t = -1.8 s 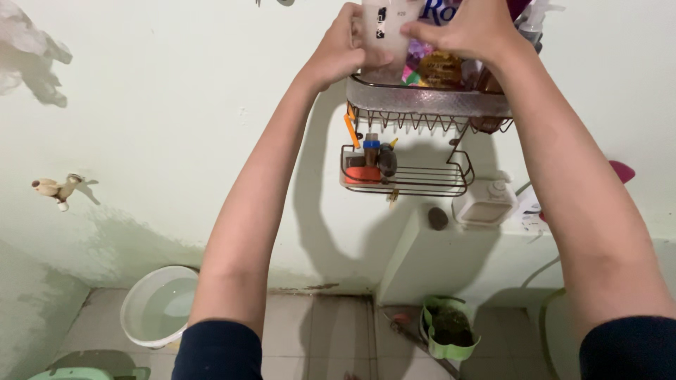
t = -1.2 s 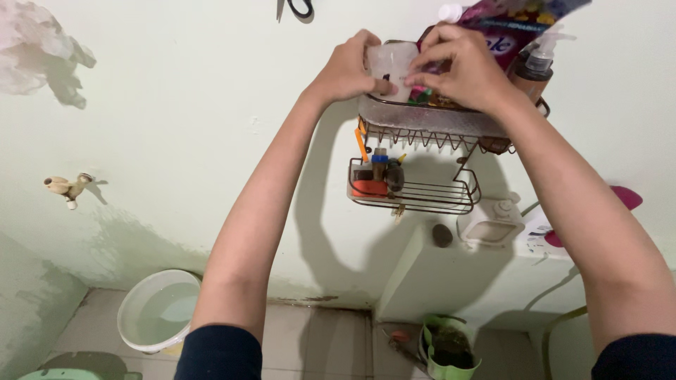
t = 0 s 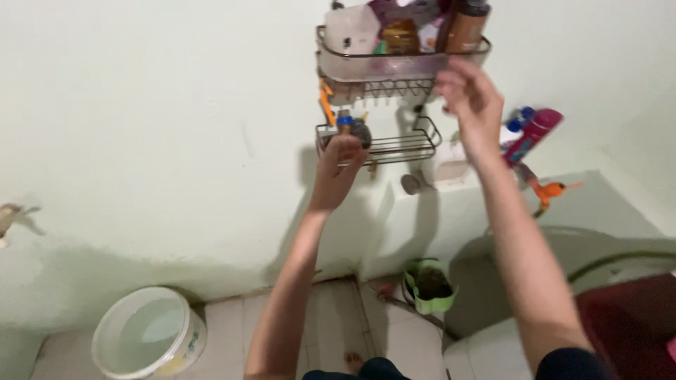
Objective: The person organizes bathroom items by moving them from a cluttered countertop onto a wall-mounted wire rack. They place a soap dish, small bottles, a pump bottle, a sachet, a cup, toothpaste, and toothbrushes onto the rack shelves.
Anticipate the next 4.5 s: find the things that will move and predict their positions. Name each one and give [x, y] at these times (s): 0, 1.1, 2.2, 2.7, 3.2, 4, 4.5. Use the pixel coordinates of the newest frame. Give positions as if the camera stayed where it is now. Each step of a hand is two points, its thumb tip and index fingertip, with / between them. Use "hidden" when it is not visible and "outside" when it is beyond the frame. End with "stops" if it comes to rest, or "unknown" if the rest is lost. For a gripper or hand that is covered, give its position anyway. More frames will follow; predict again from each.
white and green toothpaste tube: hidden outside outside outside outside outside [673, 335]
left hand: [364, 153]/[357, 143] outside/[622, 368] outside outside outside outside [625, 375]/[622, 350]
right hand: [447, 85]/[451, 62] outside outside outside outside outside outside

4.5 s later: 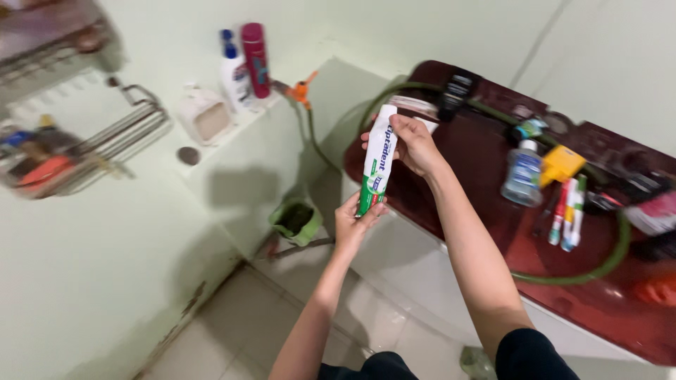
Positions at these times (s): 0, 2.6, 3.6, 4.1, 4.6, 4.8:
white and green toothpaste tube: [377, 160] outside outside outside outside outside
left hand: [379, 204]/[375, 189] outside outside outside outside outside

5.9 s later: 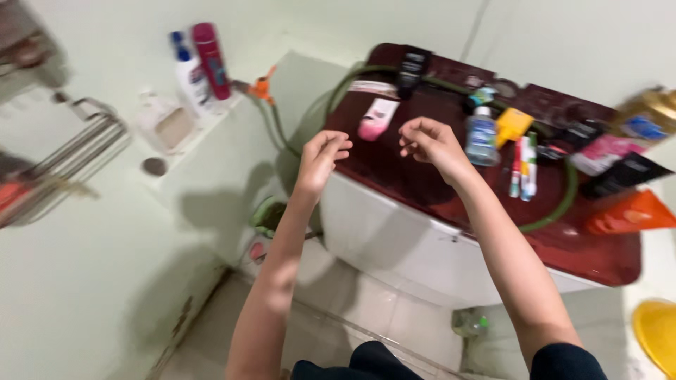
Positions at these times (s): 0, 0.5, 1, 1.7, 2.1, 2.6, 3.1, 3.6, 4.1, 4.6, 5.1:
green and white toothbrush: [532, 164] [532, 164] [532, 164] [609, 141] [542, 144] [441, 155] [328, 158] [200, 167] outside outside outside
left hand: [340, 136]/[347, 138] [470, 157]/[471, 160] [511, 170]/[515, 174] [555, 151]/[553, 140] [536, 166]/[539, 167] [444, 174]/[448, 170] [331, 187]/[335, 177] [211, 200]/[216, 185] [57, 171]/[50, 149] outside outside
right hand: [408, 130]/[406, 135] [542, 168]/[542, 168] [532, 181]/[540, 181] [650, 100]/[652, 113] [621, 91]/[576, 108] [448, 141]/[442, 140] [328, 144]/[326, 146] [196, 151]/[194, 150] [26, 14]/[32, 10] outside outside

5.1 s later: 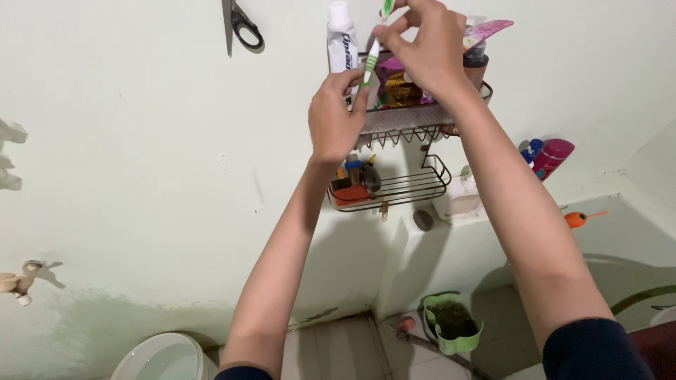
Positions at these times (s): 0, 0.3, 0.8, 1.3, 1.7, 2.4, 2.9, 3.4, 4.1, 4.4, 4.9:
green and white toothbrush: [374, 51] [370, 67] [364, 63] [364, 63] [364, 63] hidden hidden hidden hidden hidden hidden
left hand: [364, 89]/[361, 70] [362, 86]/[357, 81] [359, 88]/[354, 80] [365, 138]/[354, 128] [400, 204]/[398, 202] [612, 327]/[608, 321] outside outside outside outside outside
right hand: [379, 29]/[390, 10] [377, 50]/[382, 26] [382, 55]/[388, 29] [410, 104]/[409, 93] [453, 214]/[448, 205] outside outside outside unknown

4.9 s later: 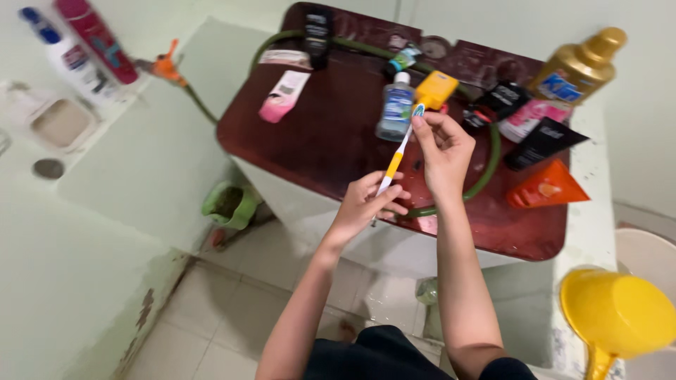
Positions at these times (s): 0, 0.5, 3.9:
yellow and white toothbrush: [396, 163] [261, 190] outside
left hand: [393, 187]/[399, 182] [252, 216]/[264, 207] outside
right hand: [418, 121]/[416, 119] [252, 152]/[251, 147] unknown

